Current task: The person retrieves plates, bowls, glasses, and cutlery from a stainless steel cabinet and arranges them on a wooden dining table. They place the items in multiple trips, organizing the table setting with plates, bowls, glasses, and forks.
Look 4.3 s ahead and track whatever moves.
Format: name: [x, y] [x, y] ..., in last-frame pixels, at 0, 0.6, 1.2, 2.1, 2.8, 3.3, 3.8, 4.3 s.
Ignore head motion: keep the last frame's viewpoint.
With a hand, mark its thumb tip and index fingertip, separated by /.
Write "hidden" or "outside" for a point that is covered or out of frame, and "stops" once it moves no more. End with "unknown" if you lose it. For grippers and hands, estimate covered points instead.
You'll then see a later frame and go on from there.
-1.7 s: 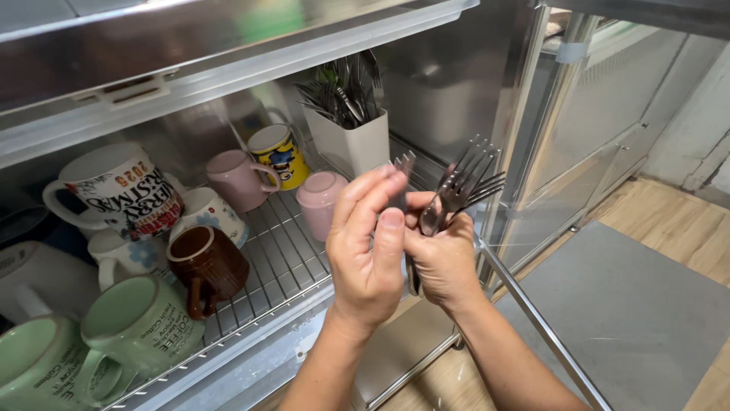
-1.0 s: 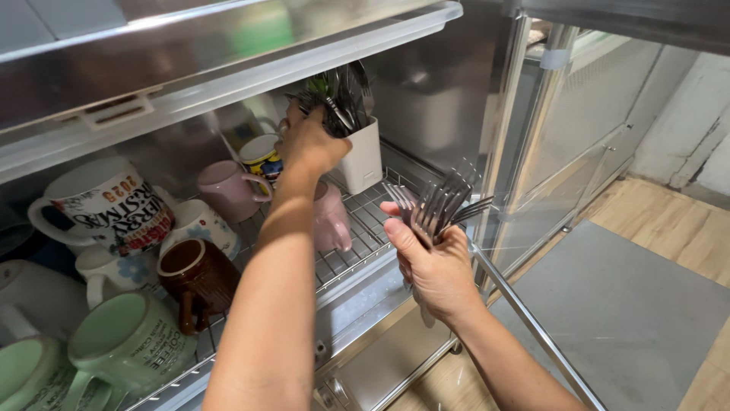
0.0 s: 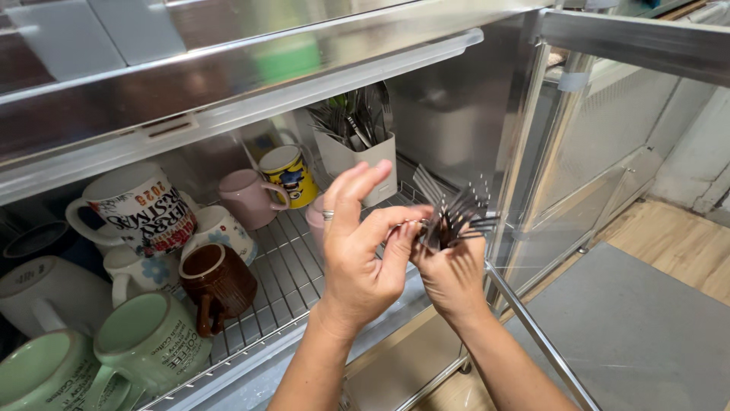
bunch of metal forks: [446, 226] [446, 224] [448, 221] [459, 234] [459, 241] [456, 250] [459, 247] [463, 264]
left hand: [412, 223]/[414, 214] [313, 140]/[305, 99] [307, 118]/[304, 109] [432, 214]/[425, 160] [334, 126]/[327, 92] [322, 118]/[321, 117] [303, 91]/[298, 83] [265, 200]/[262, 185]
right hand: [400, 228]/[409, 213] [397, 231]/[407, 218] [414, 214]/[418, 225] [409, 240]/[420, 218] [418, 231]/[415, 236] [406, 248]/[411, 250] [419, 236]/[412, 245] [427, 242]/[410, 244]

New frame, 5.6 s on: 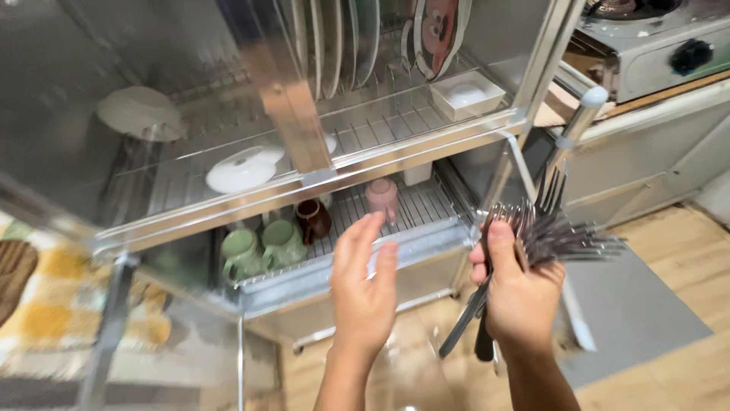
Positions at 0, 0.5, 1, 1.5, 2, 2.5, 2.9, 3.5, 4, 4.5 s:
bunch of metal forks: [519, 251] [499, 263] [454, 267] [422, 252] [390, 234] [386, 229] [366, 235] [222, 354] hidden hidden
metal-framed glass cabinet door: [545, 245] [471, 247] [451, 237] [432, 221] [429, 206] [429, 206] [429, 206] [429, 206] hidden hidden
metal-framed glass cabinet door: [173, 348] [173, 348] [223, 297] [264, 249] [287, 247] [291, 248] [310, 235] [310, 235] [310, 235] hidden
left hand: [392, 246]/[378, 215] [243, 294]/[207, 284] [255, 317]/[248, 306] [326, 249]/[290, 256] [320, 240]/[349, 250] [322, 227]/[353, 222] [317, 227]/[341, 228] [227, 396]/[213, 364] outside unknown
right hand: [498, 224]/[485, 231] [489, 243]/[487, 246] [449, 245]/[443, 243] [427, 224]/[415, 229] [381, 216]/[375, 225] [376, 214]/[372, 223] [354, 215]/[350, 223] [177, 342]/[176, 351] unknown

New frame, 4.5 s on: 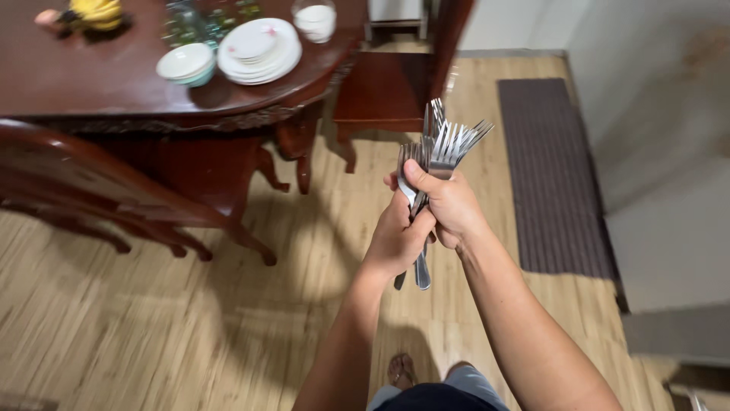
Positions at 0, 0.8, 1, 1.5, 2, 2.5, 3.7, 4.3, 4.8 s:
bunch of metal forks: [427, 183] [275, 76] [259, 69] [246, 51] [269, 63] [265, 62] [205, 77] [209, 98] [210, 95]
left hand: [432, 206]/[435, 189] [276, 70]/[279, 73] [255, 59]/[256, 59] [246, 42]/[240, 35] [265, 52]/[264, 55] [263, 53]/[260, 56] [191, 69]/[197, 70] [197, 85]/[194, 91] [193, 89]/[174, 79]
right hand: [409, 162]/[397, 177] [262, 56]/[262, 67] [246, 46]/[243, 55] [248, 36]/[243, 45] [267, 53]/[267, 60] [260, 48]/[258, 57] [192, 73]/[190, 74] [201, 92]/[202, 92] [210, 82]/[209, 70]

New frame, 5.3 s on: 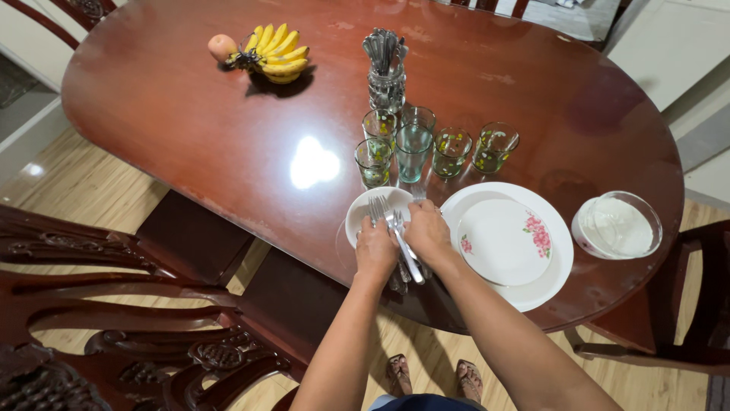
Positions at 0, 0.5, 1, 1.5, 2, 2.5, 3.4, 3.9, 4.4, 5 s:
small white plate with pink flowers: [504, 241] [504, 241] [502, 236] [510, 238] [538, 200] [610, 131] [529, 126] [522, 126] [529, 121] [536, 120]
small white plate with pink flowers: hidden hidden hidden hidden [495, 243] [495, 243] [495, 243] [495, 243] [495, 243] [506, 221]
left hand: [391, 231]/[383, 223] [451, 220]/[445, 200] [483, 240]/[459, 221] [481, 230]/[464, 224] [499, 192]/[491, 189] [557, 175]/[542, 169] [550, 149]/[536, 149] [527, 154]/[513, 153] [480, 216]/[459, 216] [484, 206]/[472, 215]
right hand: [406, 225]/[411, 206] [467, 210]/[474, 194] [535, 227]/[547, 210] [544, 231]/[548, 217] [583, 186]/[578, 185] [657, 136]/[657, 133] [555, 131]/[550, 126] [549, 130]/[544, 127] [553, 119]/[548, 122] [534, 146]/[524, 140]

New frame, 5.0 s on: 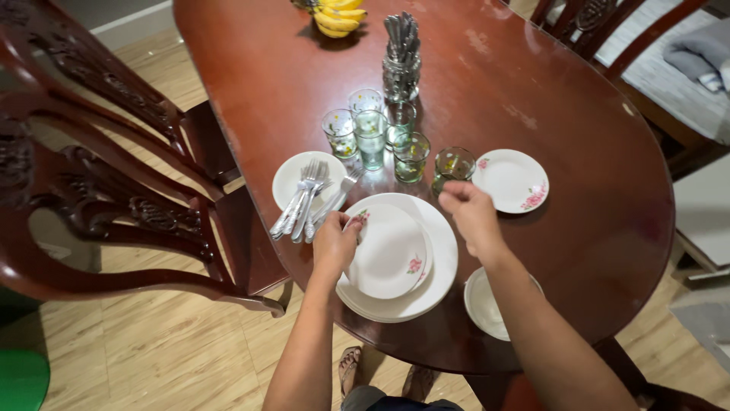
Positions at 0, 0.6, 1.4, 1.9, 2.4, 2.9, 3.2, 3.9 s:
small white plate with pink flowers: [386, 250] [302, 126] [297, 150] [302, 145] [308, 144] [293, 133] stops
small white plate with pink flowers: hidden [391, 253] [397, 261] [390, 235] [341, 156] [297, 108] [280, 72] [270, 65]
left hand: [358, 222]/[349, 225] [269, 137]/[265, 137] [276, 158]/[271, 157] [282, 156]/[284, 155] [283, 159]/[287, 160] [264, 101]/[275, 99] [248, 80]/[255, 78] [259, 76]/[258, 76]
right hand: [445, 198]/[446, 189] [392, 232]/[406, 216] [415, 236]/[426, 234] [418, 211]/[430, 211] [377, 142]/[387, 145] [331, 96]/[342, 97] [296, 81]/[311, 78] [309, 113]/[320, 110]

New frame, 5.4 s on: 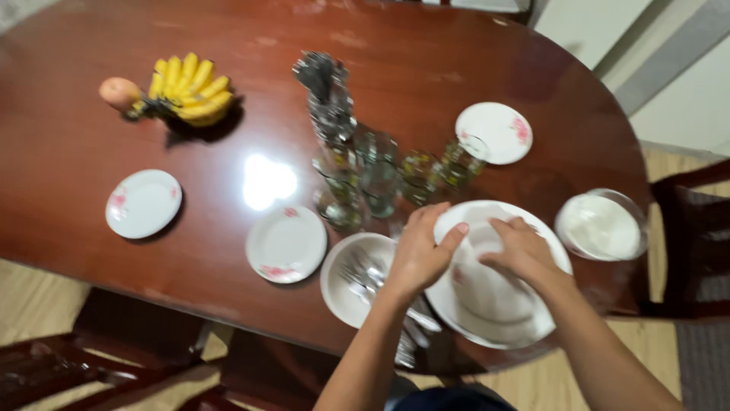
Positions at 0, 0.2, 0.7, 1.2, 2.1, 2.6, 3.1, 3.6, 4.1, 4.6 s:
small white plate with pink flowers: [493, 280] [493, 280] [515, 283] [574, 239] outside outside outside outside outside outside
left hand: [463, 229]/[444, 206] [490, 248]/[459, 224] [476, 262]/[453, 245] [521, 245]/[510, 232] outside outside outside outside outside outside
right hand: [483, 262]/[493, 220] [486, 257]/[495, 222] [515, 242]/[518, 235] [591, 208]/[591, 209] outside outside outside outside outside outside

